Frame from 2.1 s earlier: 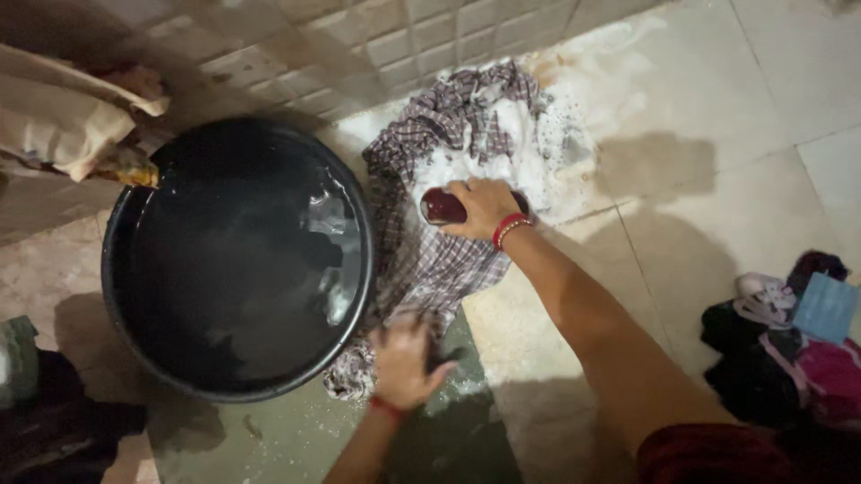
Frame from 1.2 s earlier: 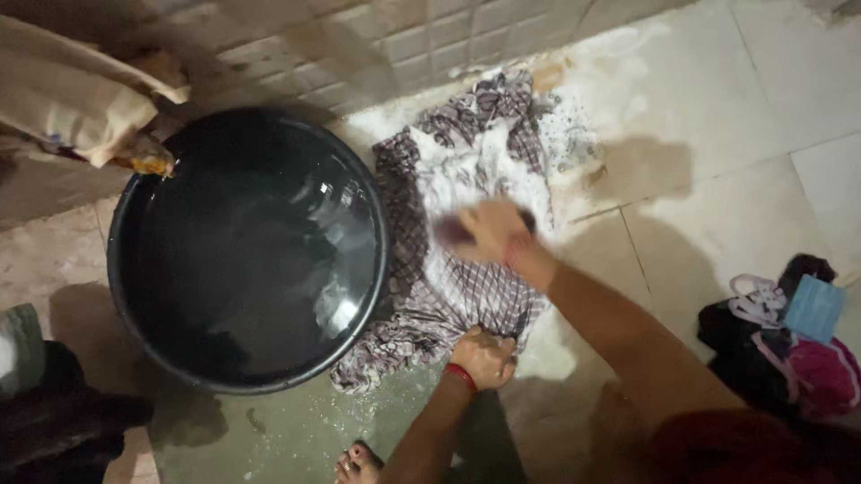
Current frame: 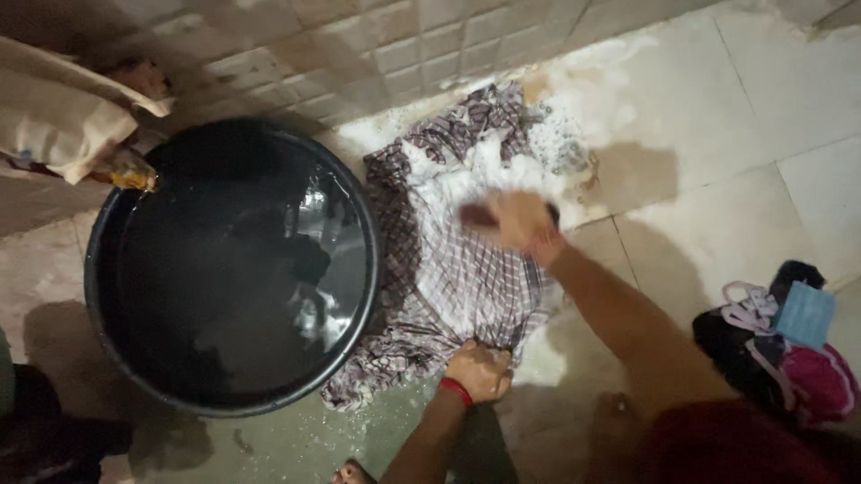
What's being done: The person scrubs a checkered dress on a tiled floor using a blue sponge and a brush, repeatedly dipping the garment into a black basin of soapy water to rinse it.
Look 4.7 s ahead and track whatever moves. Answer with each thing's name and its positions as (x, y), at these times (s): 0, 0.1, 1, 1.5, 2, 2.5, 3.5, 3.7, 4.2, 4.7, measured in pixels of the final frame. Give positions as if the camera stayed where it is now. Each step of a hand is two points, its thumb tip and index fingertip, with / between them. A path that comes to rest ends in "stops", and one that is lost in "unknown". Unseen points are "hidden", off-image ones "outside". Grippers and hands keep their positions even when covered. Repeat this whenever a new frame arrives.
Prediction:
purple and white checkered garment: (452, 253) (450, 256) (445, 249) (446, 258) (459, 278) (490, 272) (480, 288) (467, 291) stops
dark maroon scrub brush: (509, 216) (499, 182) (445, 198) (434, 213) (524, 250) (473, 303) (432, 346) (532, 228) (533, 210) (523, 204)
left hand: (506, 373)/(499, 366) (507, 372)/(499, 366) (506, 369)/(497, 365) (508, 362)/(507, 341) (578, 362)/(581, 342) (423, 330)/(398, 306) (411, 366)/(381, 339) (408, 366)/(379, 339) (408, 369)/(375, 344) (406, 369)/(375, 346)
right hand: (468, 232)/(495, 214) (461, 202)/(484, 173) (413, 218)/(427, 188) (414, 238)/(411, 198) (493, 269)/(505, 231) (448, 310)/(451, 290) (436, 324)/(442, 312) (507, 236)/(527, 222) (510, 217)/(533, 200) (499, 212)/(524, 189)

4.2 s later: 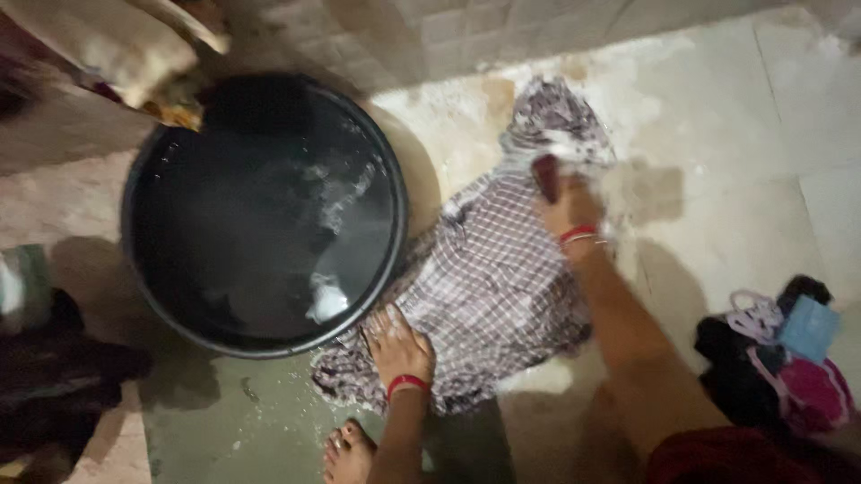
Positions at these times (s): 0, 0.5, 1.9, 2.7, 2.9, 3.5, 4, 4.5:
purple and white checkered garment: (482, 269) (478, 267) (494, 263) (516, 262) (505, 265) (495, 251) stops
dark maroon scrub brush: (556, 191) (546, 184) (586, 213) (589, 217) (585, 221) (585, 217) (516, 248) (472, 295)
left hand: (414, 330)/(385, 302) (412, 330)/(384, 305) (441, 303)/(437, 302) (556, 159)/(545, 158) (496, 93)/(488, 107) (458, 284)/(451, 258) (448, 315)/(448, 294) (452, 328)/(450, 316)
right hand: (532, 195)/(557, 182) (522, 189)/(549, 170) (565, 220)/(592, 205) (568, 226)/(610, 189) (566, 231)/(607, 194) (563, 229)/(606, 192) (495, 262)/(508, 237) (459, 285)/(447, 256)

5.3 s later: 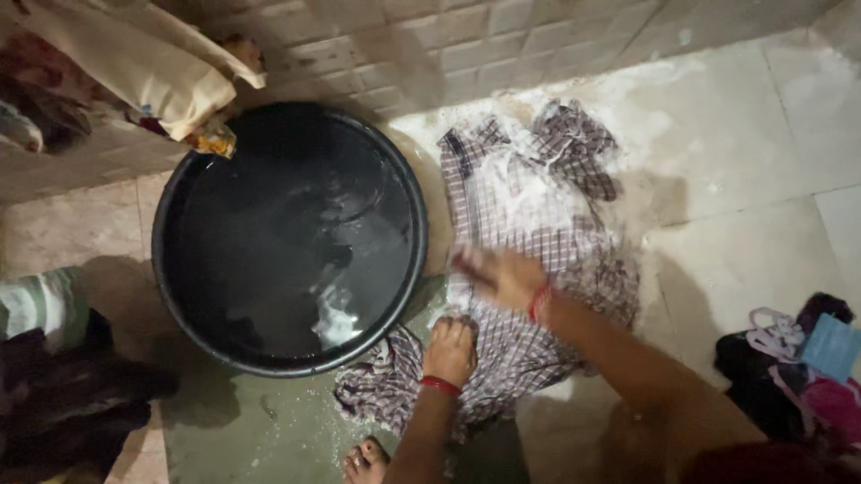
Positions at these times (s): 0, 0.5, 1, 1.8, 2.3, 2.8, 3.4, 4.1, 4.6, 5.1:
dark maroon scrub brush: (487, 273) (500, 302) (498, 307) (488, 286) (515, 264) (554, 229) (573, 213) (636, 216) (522, 297) (517, 309)
left hand: (469, 343)/(468, 327) (471, 350)/(469, 324) (470, 347)/(465, 330) (464, 351)/(463, 341) (468, 356)/(462, 349) (467, 357)/(461, 351) (469, 357)/(463, 349) (529, 303)/(556, 277) (483, 331)/(483, 310) (471, 340)/(469, 321)
right hand: (471, 269)/(467, 241) (482, 302)/(475, 263) (492, 312)/(481, 280) (483, 294)/(477, 271) (507, 267)/(486, 260) (531, 241)/(526, 220) (547, 225)/(560, 188) (614, 230)/(635, 189) (510, 284)/(518, 274) (524, 282)/(525, 254)

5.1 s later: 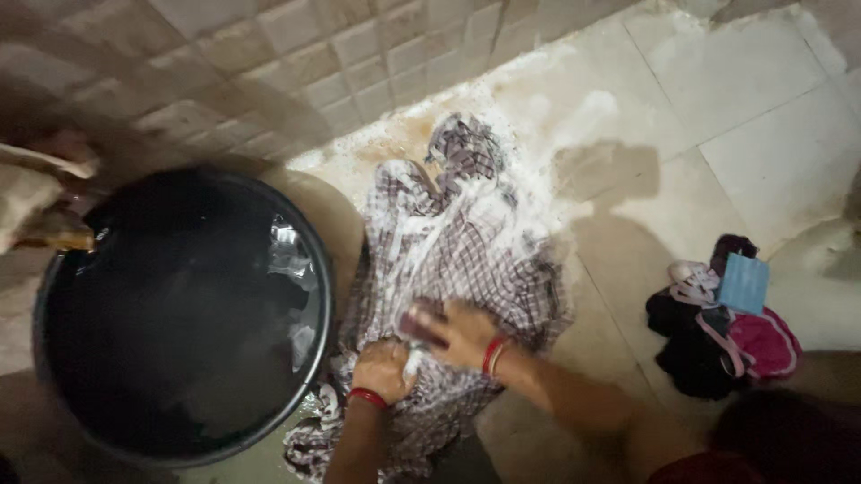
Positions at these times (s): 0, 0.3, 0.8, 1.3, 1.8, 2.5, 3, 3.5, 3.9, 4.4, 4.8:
purple and white checkered garment: (444, 293) (439, 295) (426, 302) (423, 305) (428, 299) (409, 325) (395, 293) (393, 278) (389, 287) (404, 277) (406, 284)
dark maroon scrub brush: (441, 329) (520, 201) (458, 348) (463, 343) (479, 211) (564, 229) (576, 235) (576, 235) (576, 235) (576, 235) (543, 220)
left hand: (412, 370)/(405, 351) (470, 364)/(455, 315) (443, 391)/(438, 379) (439, 410)/(432, 396) (466, 346)/(469, 317) (400, 272)/(391, 242) (342, 183)/(337, 175) (453, 307)/(440, 311) (438, 317)/(424, 305) (475, 346)/(473, 340) (399, 340)/(390, 309)
right hand: (445, 298)/(440, 270) (506, 220)/(518, 178) (442, 348)/(425, 315) (464, 327)/(428, 313) (466, 236)/(470, 191) (537, 241)/(552, 204) (470, 205)/(460, 183) (509, 214)/(504, 203) (454, 224)/(438, 222) (537, 145)/(557, 117) (524, 227)/(528, 197)

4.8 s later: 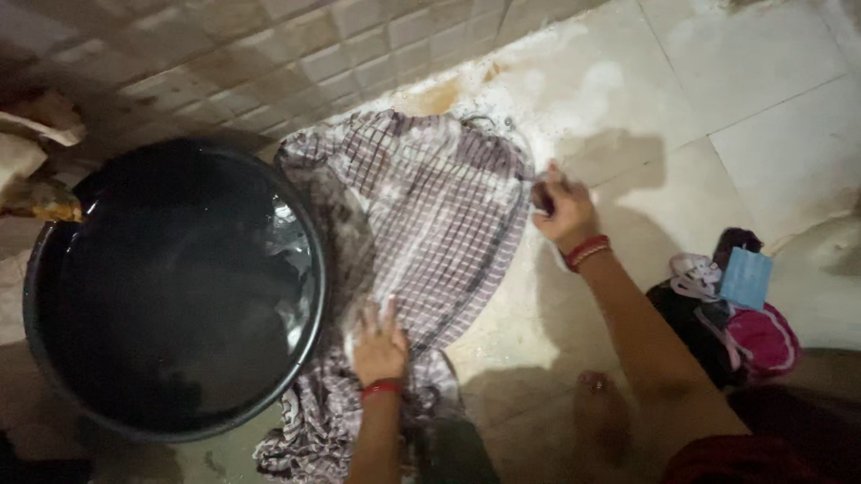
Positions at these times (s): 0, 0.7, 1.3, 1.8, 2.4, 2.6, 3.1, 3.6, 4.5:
dark maroon scrub brush: (556, 210) (454, 311) (542, 215) (567, 209) (492, 315) (540, 237) (545, 209) (527, 185) (442, 202)
left hand: (401, 324)/(393, 294) (437, 368)/(440, 357) (443, 387)/(449, 358) stops
right hand: (535, 216)/(541, 185) (452, 277)/(458, 271) (509, 232)/(515, 228) (521, 227)/(523, 217) (490, 277)/(485, 275) (499, 272)/(524, 273) (511, 223)/(520, 219) (492, 196)/(501, 187) (421, 222)/(435, 209)

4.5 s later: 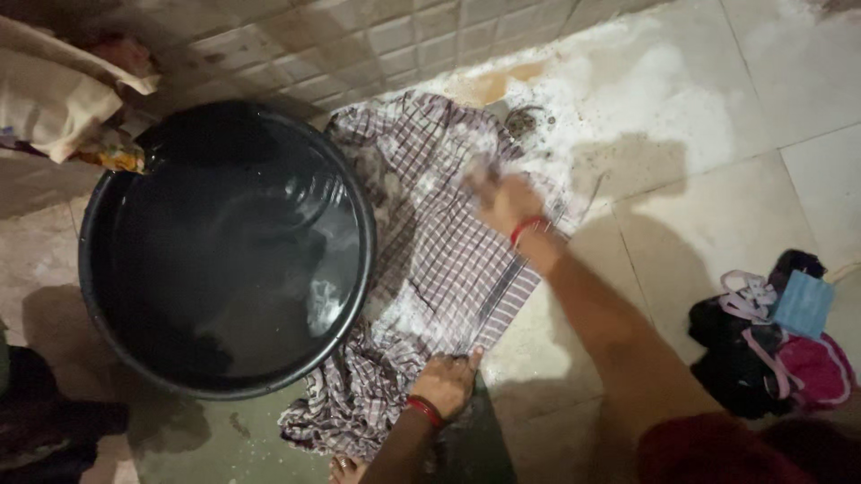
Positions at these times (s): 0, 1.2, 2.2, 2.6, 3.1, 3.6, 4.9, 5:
purple and white checkered garment: (430, 262) (431, 268) (426, 269) (424, 286) (424, 293) (425, 290) (434, 280) (431, 275)
dark maroon scrub brush: (498, 196) (519, 226) (535, 308) (513, 275) (503, 308) (486, 329) (493, 225) (492, 220)
left hand: (466, 378)/(476, 351) (512, 299)/(518, 286) (518, 353)/(523, 343) (525, 377)/(521, 372) (536, 373)/(532, 367) (544, 369)/(541, 362) (444, 329)/(449, 299) (440, 296)/(446, 275)
right hand: (469, 214)/(483, 204) (503, 250)/(518, 212) (519, 330)/(512, 279) (474, 299)/(481, 258) (473, 332)/(472, 282) (459, 344)/(458, 303) (472, 252)/(483, 214) (470, 247)/(483, 209)

